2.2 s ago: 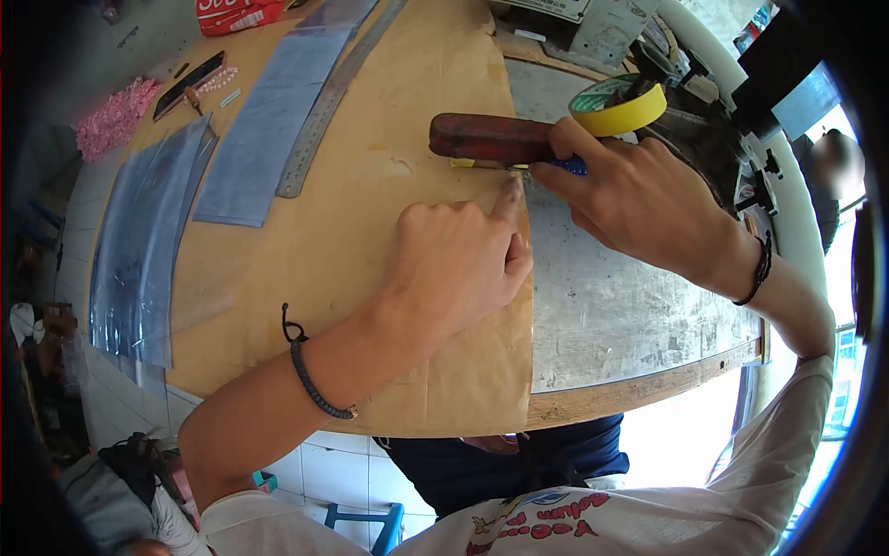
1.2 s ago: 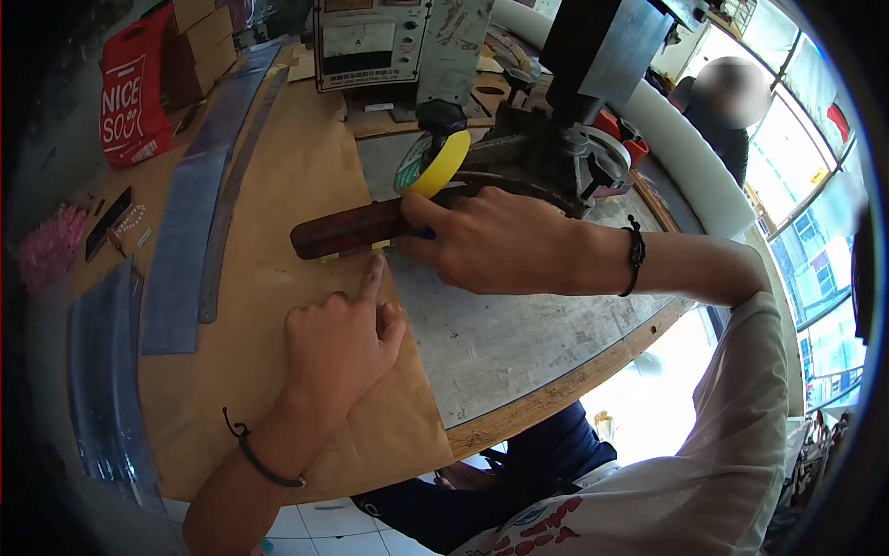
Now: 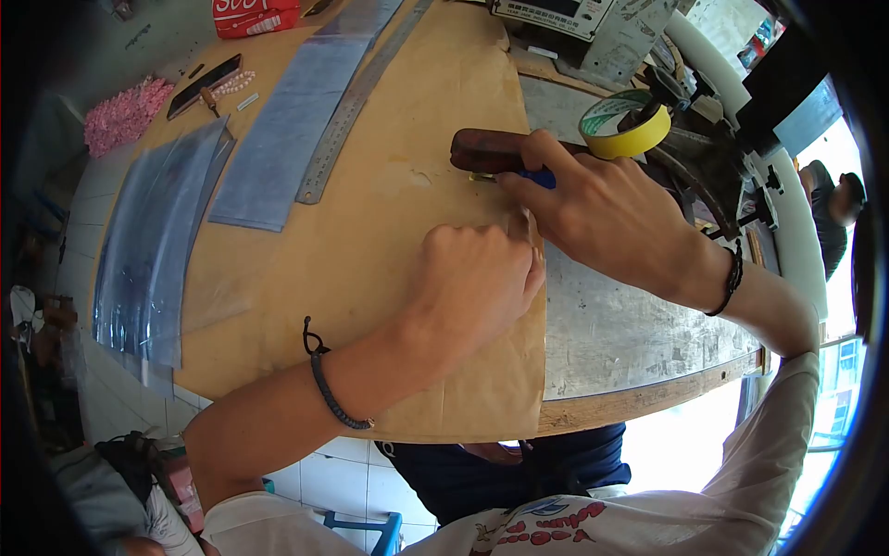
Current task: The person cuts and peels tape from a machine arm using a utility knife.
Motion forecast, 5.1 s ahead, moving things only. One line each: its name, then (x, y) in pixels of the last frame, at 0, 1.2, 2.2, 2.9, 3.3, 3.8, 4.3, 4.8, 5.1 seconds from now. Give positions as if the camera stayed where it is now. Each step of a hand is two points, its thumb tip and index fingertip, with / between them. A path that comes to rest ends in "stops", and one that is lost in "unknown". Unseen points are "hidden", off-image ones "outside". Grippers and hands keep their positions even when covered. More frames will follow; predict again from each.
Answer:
left hand: (528, 252)/(506, 239) (525, 252)/(507, 238) (525, 252)/(513, 222) (528, 250)/(506, 243) (524, 253)/(509, 224) (524, 250)/(512, 220) (523, 253)/(509, 231) (523, 253)/(505, 241) (527, 251)/(502, 255)
right hand: (555, 206)/(537, 183) (557, 209)/(526, 181) (561, 207)/(533, 183) (547, 204)/(523, 183) (566, 200)/(529, 180) (554, 203)/(526, 182) (543, 205)/(513, 180) stops

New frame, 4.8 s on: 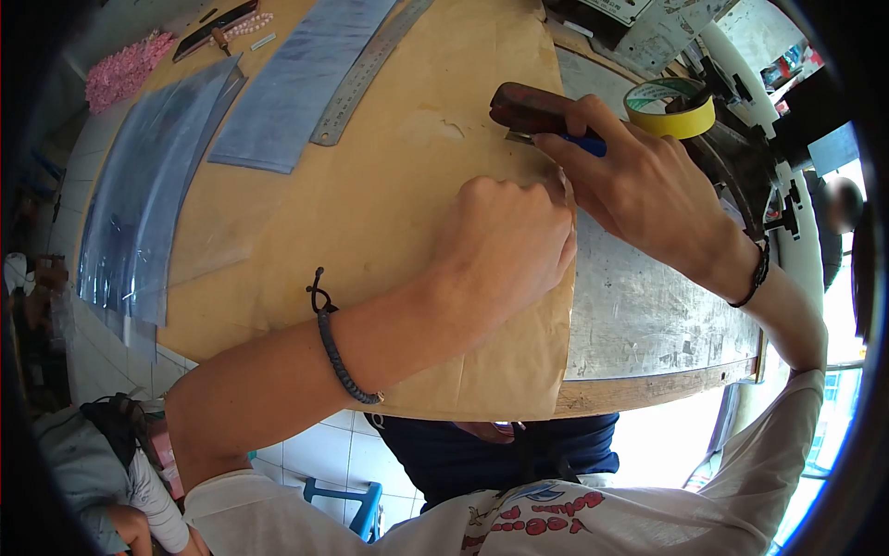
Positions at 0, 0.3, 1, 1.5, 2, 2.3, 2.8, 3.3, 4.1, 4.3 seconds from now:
blue-handled utility knife: (586, 145) (578, 141) (607, 154) (629, 160) (691, 211) (686, 312) (701, 294) (696, 276) (682, 272) (682, 274)
left hand: (556, 222)/(537, 207) (560, 220)/(533, 222) (555, 223)/(555, 174) (555, 221)/(555, 169) (552, 229)/(563, 187) (561, 227)/(570, 189) (554, 309)/(561, 210) (538, 206)/(551, 173) (532, 203)/(561, 174) (532, 192)/(566, 170)
right hand: (588, 174)/(566, 149) (583, 170)/(562, 144) (622, 177)/(588, 148) (637, 187)/(617, 161) (676, 234)/(658, 199) (664, 331)/(665, 306) (681, 318)/(691, 298) (688, 288)/(698, 261) (675, 295)/(682, 267) (674, 298)/(680, 269)

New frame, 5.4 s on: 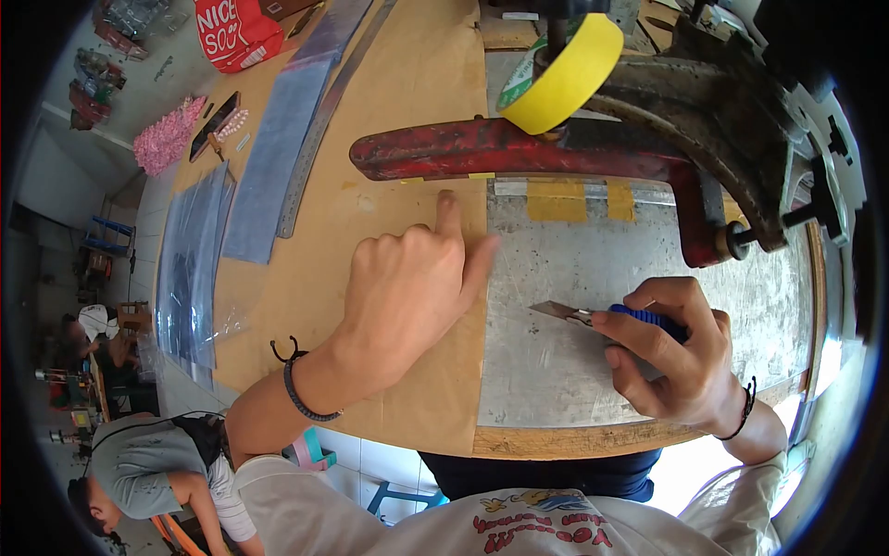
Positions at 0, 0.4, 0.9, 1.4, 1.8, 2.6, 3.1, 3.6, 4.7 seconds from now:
blue-handled utility knife: (625, 318) (621, 318) (623, 317) (619, 320) (616, 328) (562, 202) (533, 193) (512, 189) (531, 187)
left hand: (471, 245)/(441, 194) (468, 250)/(446, 206) (476, 257)/(450, 210) (480, 262)/(432, 222) (462, 267)/(432, 219) (470, 263)/(445, 213) (467, 259)/(436, 223) (450, 278)/(438, 222) (449, 279)/(437, 222)
right hand: (621, 348)/(603, 315) (619, 347)/(603, 319) (618, 345)/(602, 314) (618, 348)/(605, 312) (617, 348)/(609, 303) (577, 237)/(526, 198) (560, 225)/(511, 193) (541, 216)/(509, 191) (554, 216)/(503, 191)

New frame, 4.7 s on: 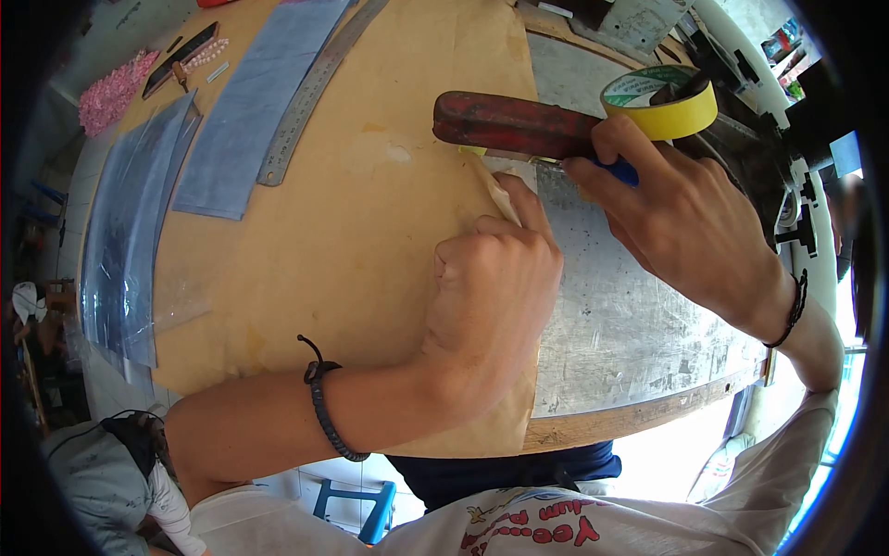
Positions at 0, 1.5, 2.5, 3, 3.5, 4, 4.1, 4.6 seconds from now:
blue-handled utility knife: (615, 170) (615, 177) (598, 176) (558, 158) (568, 163) (548, 158) (547, 160) (563, 158)
right hand: (626, 201)/(591, 167) (631, 200)/(592, 162) (629, 206)/(591, 165) (600, 202)/(552, 158) (598, 204)/(555, 164) (584, 202)/(537, 161) (582, 202)/(536, 162) (598, 203)/(551, 161)

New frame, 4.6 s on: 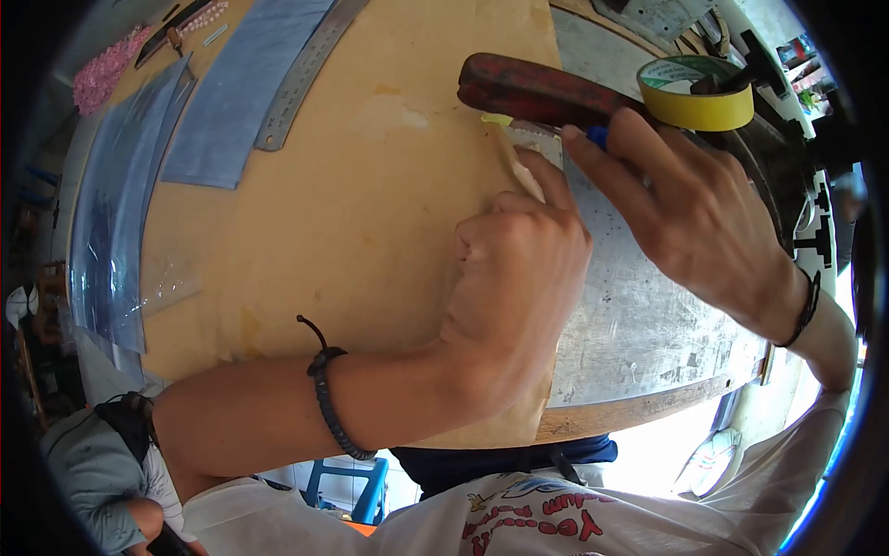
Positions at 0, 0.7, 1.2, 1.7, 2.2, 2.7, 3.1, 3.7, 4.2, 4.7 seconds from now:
blue-handled utility knife: (597, 136) (620, 149) (578, 138) (579, 140) (611, 143) (602, 146) (604, 143) (631, 149) (621, 147) (623, 148)
right hand: (629, 188)/(585, 138) (644, 191)/(609, 145) (612, 189)/(567, 139) (615, 187)/(576, 138) (642, 192)/(600, 140) (641, 191)/(598, 142) (644, 189)/(600, 141) (663, 193)/(623, 146) (654, 192)/(611, 144) (657, 196)/(613, 147)

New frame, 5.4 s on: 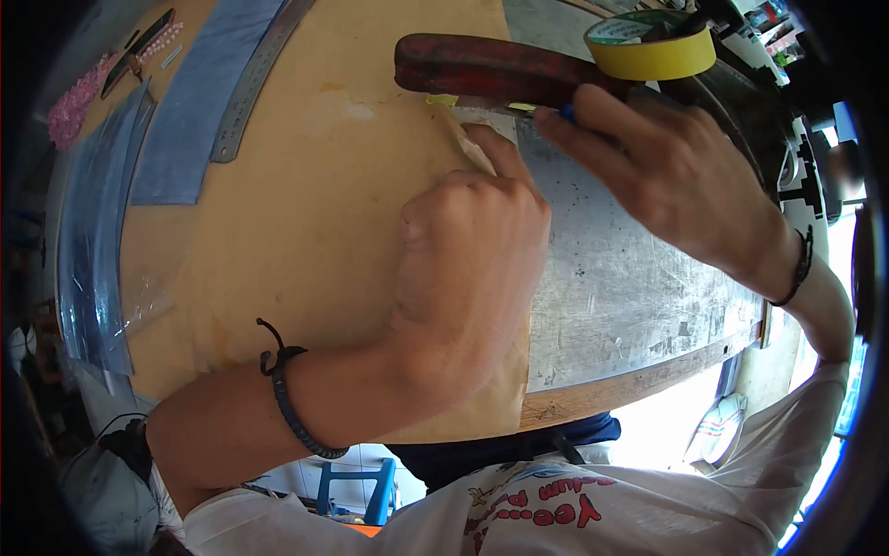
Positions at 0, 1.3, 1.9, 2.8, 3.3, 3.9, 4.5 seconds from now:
blue-handled utility knife: (569, 114) (584, 132) (639, 212) (641, 221) (639, 216) (648, 218) (647, 222)
left hand: (494, 193)/(460, 147) (480, 216)/(466, 139) (493, 202)/(470, 131) (517, 179)/(478, 130) (519, 176)/(499, 140) (538, 183)/(497, 127) (536, 187)/(499, 127)
right hand: (613, 155)/(562, 111) (607, 159)/(566, 103) (641, 234)/(622, 173) (640, 239)/(626, 181) (644, 233)/(630, 182) (657, 237)/(641, 190) (655, 238)/(637, 194)

